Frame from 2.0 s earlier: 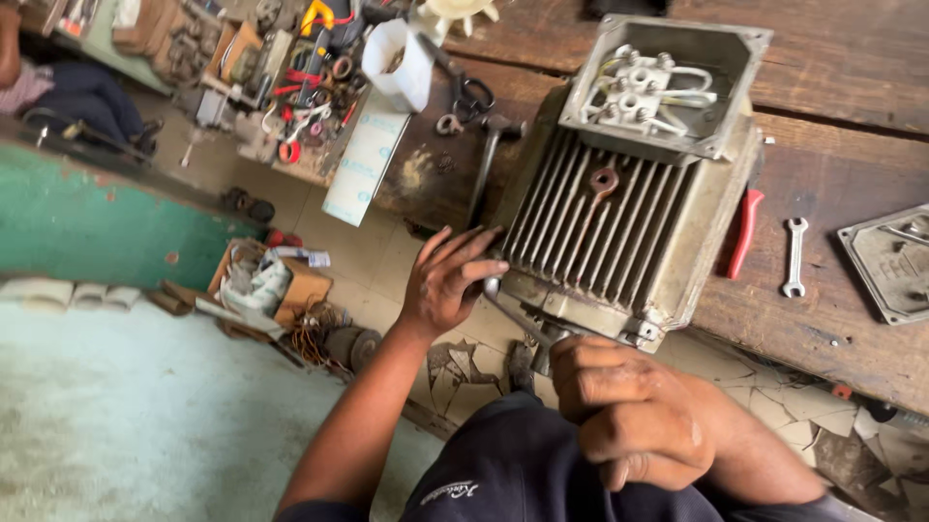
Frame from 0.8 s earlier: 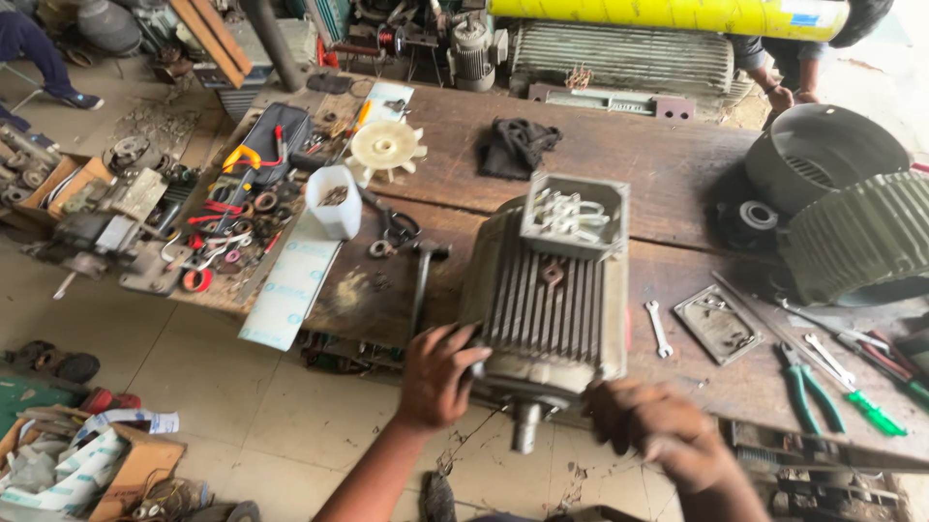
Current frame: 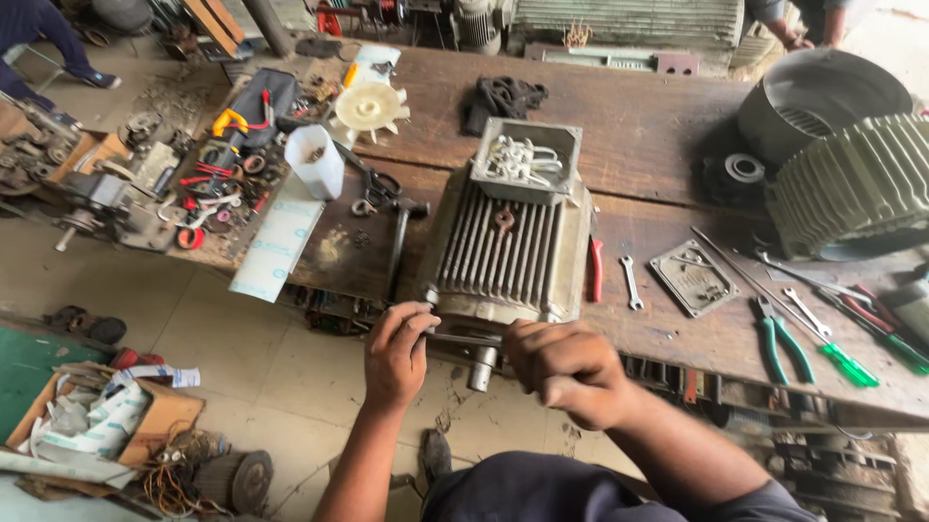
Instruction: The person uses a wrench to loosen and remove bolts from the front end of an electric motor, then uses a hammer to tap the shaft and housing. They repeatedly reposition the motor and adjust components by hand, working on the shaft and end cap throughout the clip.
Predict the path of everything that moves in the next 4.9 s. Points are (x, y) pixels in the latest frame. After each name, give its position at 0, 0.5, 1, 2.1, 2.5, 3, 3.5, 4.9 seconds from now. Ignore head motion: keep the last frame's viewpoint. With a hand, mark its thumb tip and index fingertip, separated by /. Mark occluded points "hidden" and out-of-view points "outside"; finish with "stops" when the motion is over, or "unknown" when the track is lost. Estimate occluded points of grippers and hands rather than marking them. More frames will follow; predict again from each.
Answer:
long offset ring wrench: (486, 342) (652, 403) (606, 397) (592, 394) (605, 411) (588, 429) (575, 431) (558, 422)
left hand: (426, 328)/(436, 315) (540, 381)/(549, 368) (525, 375)/(527, 365) (533, 360)/(533, 358) (545, 371)/(536, 361) (535, 405)/(524, 384) (493, 384)/(502, 377) (526, 404)/(537, 403)
right hand: (548, 401)/(555, 403) (725, 443)/(712, 410) (636, 415)/(644, 406) (616, 409)/(638, 416) (629, 423)/(651, 432) (613, 436)/(618, 431) (600, 439)/(593, 423) (562, 414)/(566, 407)

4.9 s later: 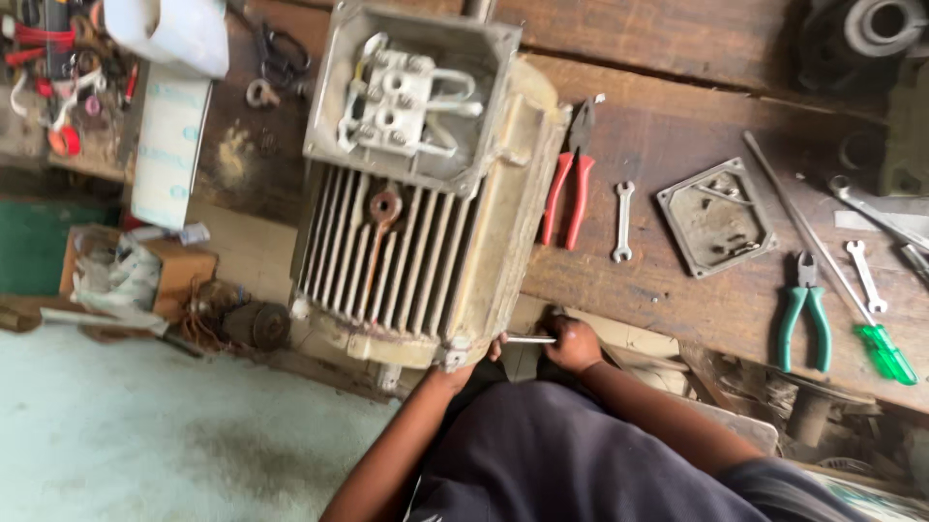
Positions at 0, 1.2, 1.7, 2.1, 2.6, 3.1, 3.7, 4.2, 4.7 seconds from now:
long offset ring wrench: (525, 339) (522, 338) (521, 333) (519, 325) (545, 333) (583, 347) (598, 364) (595, 366) (604, 425)
left hand: (492, 321)/(505, 319) (475, 315)/(493, 328) (482, 316)/(495, 333) (480, 304)/(495, 321) (480, 303)/(509, 317) (461, 314)/(432, 294) (481, 316)/(478, 280) (470, 339)/(483, 294) (475, 361)/(493, 340)
right hand: (533, 329)/(540, 319) (523, 331)/(533, 322) (522, 327)/(529, 317) (515, 315)/(529, 314) (541, 343)/(557, 331) (625, 369)/(641, 343) (641, 409)/(655, 388) (613, 406)/(651, 408) (638, 452)/(660, 452)

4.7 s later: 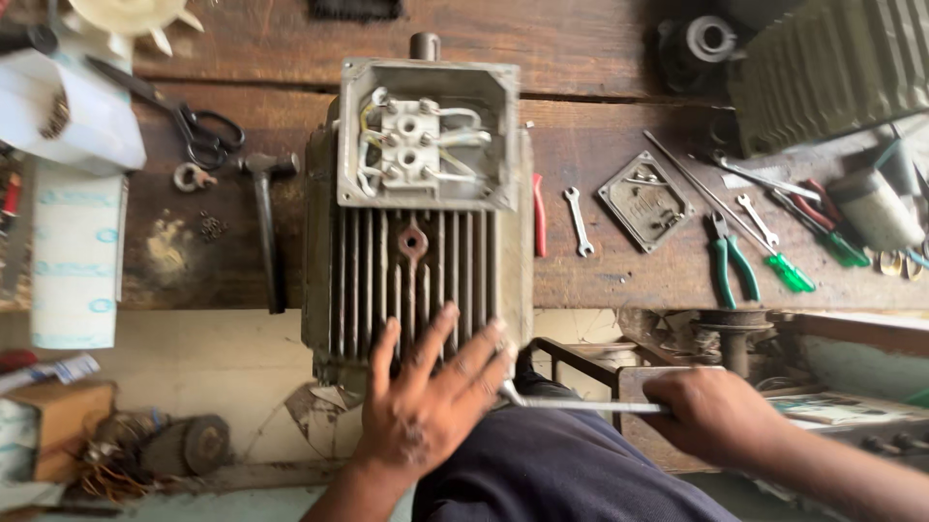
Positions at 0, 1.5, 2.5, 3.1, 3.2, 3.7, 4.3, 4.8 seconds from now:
long offset ring wrench: (610, 406) (580, 358) (575, 315) (517, 446) (488, 446) (462, 389) (467, 378) (480, 371)
left hand: (493, 382)/(508, 355) (486, 362)/(505, 324) (487, 337)/(502, 303) (416, 442)/(417, 430) (380, 433)/(380, 420) (366, 343)/(348, 329) (355, 342)/(358, 329) (371, 356)/(369, 337)
right hand: (646, 418)/(662, 411) (619, 359)/(636, 360) (599, 338)/(605, 321) (572, 454)/(570, 426) (538, 457)/(534, 427) (526, 426)/(533, 393) (527, 392)/(541, 361) (532, 388)/(556, 369)

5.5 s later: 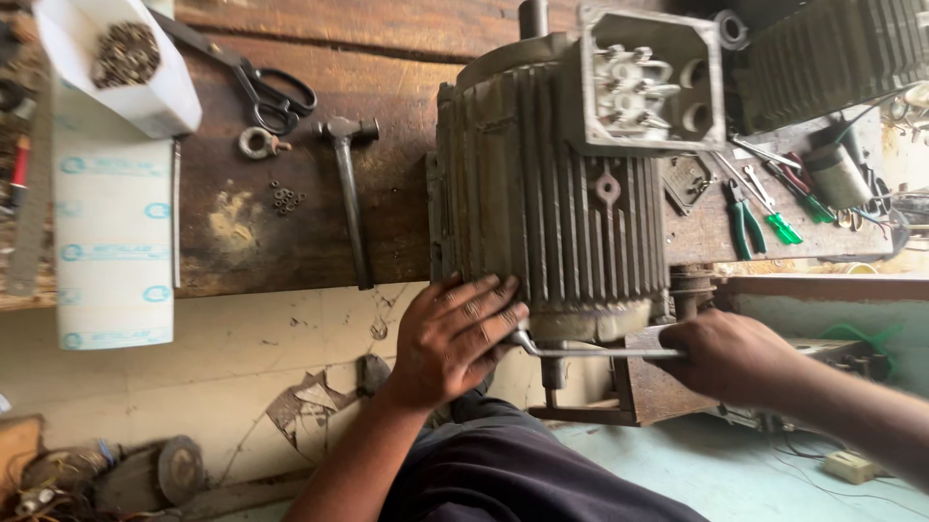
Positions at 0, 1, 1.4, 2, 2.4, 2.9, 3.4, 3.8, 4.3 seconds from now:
long offset ring wrench: (617, 352) (609, 354) (522, 379) (511, 327) (503, 323) hidden hidden hidden hidden
left hand: (520, 339)/(522, 307) (488, 326)/(493, 308) (450, 339)/(447, 329) (448, 299)/(434, 292) (445, 305)/(437, 291) (424, 327)/(426, 322) (422, 326)/(417, 317) (423, 318)/(411, 310) (416, 333)/(405, 326)
right hand: (657, 363)/(670, 358) (632, 344)/(633, 327) (544, 376)/(551, 371) (530, 325)/(545, 322) (510, 321)/(516, 306) (504, 330)/(498, 304) (473, 336)/(468, 313) (463, 326)/(458, 305) (456, 327)/(450, 307)

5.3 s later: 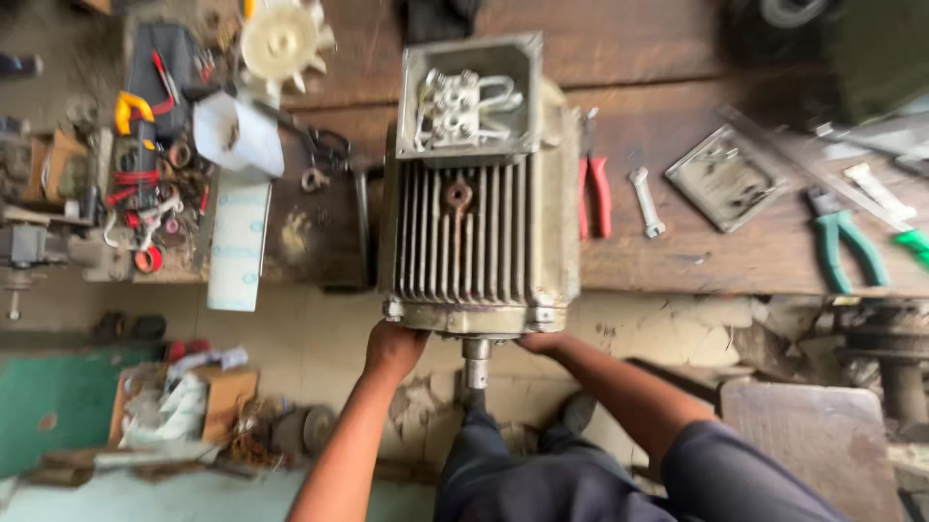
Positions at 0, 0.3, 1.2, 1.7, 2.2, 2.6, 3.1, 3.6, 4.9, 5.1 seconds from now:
long offset ring wrench: hidden (510, 363) (689, 182) (666, 169) (665, 180) stops
small open-end wrench: (646, 202) (646, 202) (646, 202) (646, 202) (643, 256) (630, 319) (550, 368) (516, 370) (512, 363) (522, 360)
left hand: (436, 320)/(429, 315) (459, 341)/(465, 336) (494, 395)/(495, 388) (443, 427)/(445, 422) (436, 379)/(438, 375) (469, 336)/(477, 337) (469, 322)/(478, 326) (448, 322)/(453, 323) (487, 326)/(501, 331) (489, 330)/(502, 335)
right hand: (491, 327)/(494, 309) (522, 365)/(534, 358) (675, 216)/(683, 189) (648, 223)/(648, 199) (644, 274)/(650, 259) (643, 323)/(641, 307) (560, 358)/(539, 347) (535, 352)/(507, 332) (542, 346)/(549, 341) (542, 342)/(547, 346)

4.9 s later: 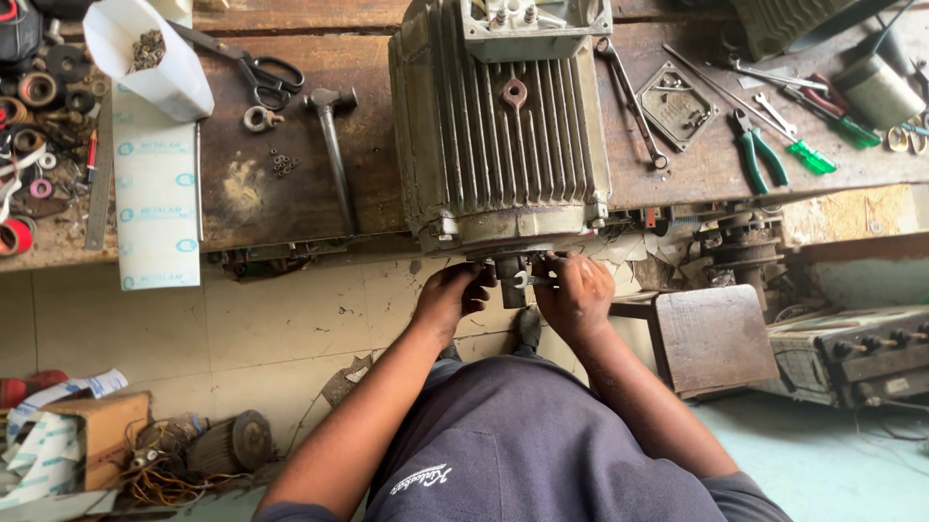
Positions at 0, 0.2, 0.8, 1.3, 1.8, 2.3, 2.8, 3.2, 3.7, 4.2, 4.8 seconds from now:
small open-end wrench: (541, 280) (548, 277) (547, 266) (554, 265) (548, 266) (551, 259) (593, 281) (592, 278) (615, 252) (609, 212) (588, 205)
steel motor shaft: (512, 284) (512, 284) (512, 284) (512, 284) (512, 284) (512, 284) (512, 284) (514, 283) (504, 277) (481, 285) (473, 289)
left hand: (473, 268)/(486, 272) (477, 271)/(488, 275) (479, 273)/(491, 275) (483, 269)/(492, 273) (483, 268)/(490, 272) (479, 263)/(489, 267) (489, 265)/(521, 273) (492, 272)/(516, 272) (495, 278)/(462, 277) (473, 287)/(469, 297) (474, 288)/(466, 295)
right hand: (545, 271)/(553, 264) (542, 268)/(549, 270) (552, 262)/(549, 267) (547, 266)/(557, 260) (548, 261)/(552, 258) (548, 257)/(554, 257) (582, 273)/(563, 279) (577, 272)/(564, 279) (598, 251)/(594, 257) (594, 217)/(598, 222) (578, 213)/(580, 210)

